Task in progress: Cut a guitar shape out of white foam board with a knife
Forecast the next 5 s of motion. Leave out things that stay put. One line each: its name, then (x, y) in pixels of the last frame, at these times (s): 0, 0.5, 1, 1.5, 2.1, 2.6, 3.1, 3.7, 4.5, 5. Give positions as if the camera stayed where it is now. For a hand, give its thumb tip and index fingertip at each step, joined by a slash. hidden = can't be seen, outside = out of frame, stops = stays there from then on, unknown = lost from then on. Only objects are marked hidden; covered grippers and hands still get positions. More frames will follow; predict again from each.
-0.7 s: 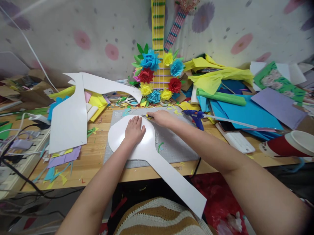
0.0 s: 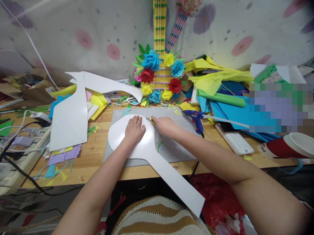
yellow and black utility knife: (152, 121) (152, 116) (149, 116) (150, 117) (154, 116) (148, 115) (150, 117) (156, 121) (161, 117) (164, 120)
right hand: (156, 122)/(152, 118) (153, 119)/(150, 112) (150, 120)/(147, 114) (152, 120)/(149, 115) (156, 120)/(153, 114) (149, 118)/(146, 113) (151, 119)/(148, 114) (158, 124)/(153, 118) (160, 117)/(160, 116) (143, 108)/(144, 113)

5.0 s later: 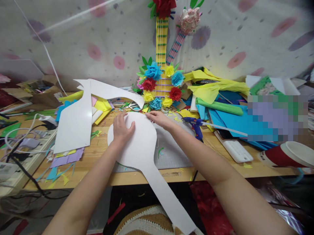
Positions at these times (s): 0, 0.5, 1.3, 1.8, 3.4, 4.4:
guitar-shaped white foam board: (138, 147) (138, 146) (136, 147) (137, 147) (135, 134) (118, 129)
yellow and black utility knife: (166, 126) (172, 131) stops
left hand: (132, 122)/(128, 115) (133, 122)/(129, 115) (131, 123)/(127, 117) (133, 122)/(129, 116) (130, 112)/(127, 105) unknown
right hand: (146, 114)/(146, 118) (147, 113)/(147, 116) (155, 115)/(156, 115) (145, 115)/(146, 118) (148, 113)/(149, 116) (162, 125)/(151, 119)

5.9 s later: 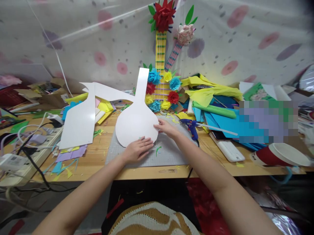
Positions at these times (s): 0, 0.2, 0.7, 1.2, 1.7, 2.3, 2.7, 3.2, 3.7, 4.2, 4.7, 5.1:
guitar-shaped white foam board: (137, 119) (139, 122) (135, 122) (132, 129) (144, 146) (144, 139) (145, 137) (146, 137) (147, 137) (142, 122) (142, 112) (141, 115)
wide white foam board offcut with curved taper: (80, 121) (80, 121) (80, 121) (80, 121) (80, 121) (80, 121) (86, 119) (79, 118) (76, 119) (74, 94) (120, 126) (126, 136)
left hand: (147, 150)/(154, 144) (133, 130)/(132, 127) (121, 123)/(120, 122) (116, 123)/(111, 116) (130, 136)/(129, 125) (134, 138)/(132, 128) (115, 117)/(111, 119) (99, 117)/(90, 110) (92, 116)/(93, 114) (87, 108)/(87, 99) (117, 142)/(127, 137) (117, 153)/(127, 149)
right hand: (153, 126)/(151, 121) (157, 127)/(154, 120) (160, 117)/(156, 121) (152, 125)/(150, 126) (157, 126)/(155, 128) (153, 128)/(154, 122) (159, 126)/(159, 122) (158, 126)/(160, 122) (155, 128)/(160, 120) (154, 112)/(157, 108) (160, 101)/(157, 105) (172, 106)/(162, 114)

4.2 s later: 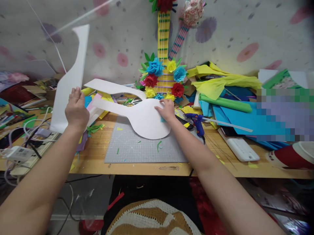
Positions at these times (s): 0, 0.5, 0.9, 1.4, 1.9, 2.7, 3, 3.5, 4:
guitar-shaped white foam board: (144, 117) (144, 107) (142, 109) stops
yellow and black utility knife: (182, 121) (182, 121) (182, 121) (182, 121) (182, 121) (182, 121) (182, 121) (176, 117) (160, 133)
wide white foam board offcut with curved taper: (69, 88) (117, 121) (122, 130) (109, 138) (105, 135) (101, 132) (94, 142) (105, 141) (105, 144)
left hand: (84, 102)/(84, 93) (115, 138)/(125, 133) (116, 148)/(126, 145) (154, 142)/(150, 134) (151, 141)/(144, 136) (150, 142)/(143, 138) (145, 141)/(140, 135) (150, 142)/(147, 136) (150, 141)/(148, 136)
right hand: (155, 107)/(159, 102) (162, 94)/(159, 99) (175, 99)/(164, 109) (161, 114)/(162, 117) (163, 115)/(163, 116) (162, 117)/(162, 119) (171, 119)/(170, 114) (174, 108)/(174, 103) (160, 135)/(158, 130)

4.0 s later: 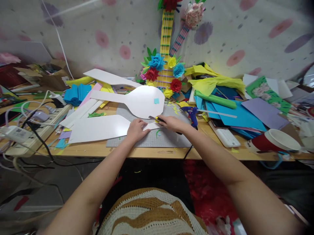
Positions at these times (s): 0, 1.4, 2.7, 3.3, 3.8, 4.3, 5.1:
guitar-shaped white foam board: (140, 101) (140, 101) (140, 101) (140, 101) (140, 101) (142, 102) (149, 85)
yellow and black utility knife: (160, 121) (169, 127) (156, 115) (153, 116) (139, 111) (164, 99) (173, 91)
wide white foam board offcut with curved taper: (108, 127) (108, 128) (123, 126) (132, 131) (137, 129) (141, 130) (147, 127)
left hand: (150, 129)/(147, 125) (149, 129)/(146, 125) (160, 139)/(160, 132) (130, 127)/(125, 120) (130, 124)/(129, 119) (131, 126)/(129, 121) (141, 127)/(136, 118)
right hand: (159, 123)/(157, 120) (172, 130)/(166, 123) (152, 118)/(151, 111) (150, 118)/(150, 117) (138, 113)/(138, 111) (158, 105)/(165, 98) (169, 93)/(173, 92)

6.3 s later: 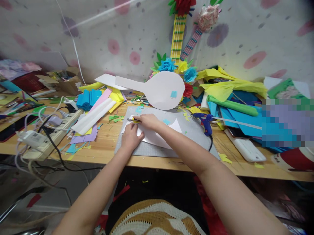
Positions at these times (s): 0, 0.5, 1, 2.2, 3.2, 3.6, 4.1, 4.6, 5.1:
yellow and black utility knife: (137, 120) (138, 122) (148, 124) (177, 133) (193, 136) (172, 117) (182, 124) stops
wide white foam board offcut with curved taper: (152, 135) (152, 136) (155, 136) (158, 134) (159, 134) (157, 130) stops
left hand: (142, 132)/(138, 126) (141, 132)/(137, 127) (141, 132)/(136, 127) (141, 132)/(136, 128) (141, 132)/(137, 129) (138, 127)/(135, 121) (154, 135)/(152, 127) stops
right hand: (139, 121)/(133, 117) (141, 122)/(135, 118) (151, 126)/(144, 121) (183, 135)/(173, 129) (198, 137)/(188, 131) (176, 120)/(171, 113) (151, 117)/(156, 116) stops

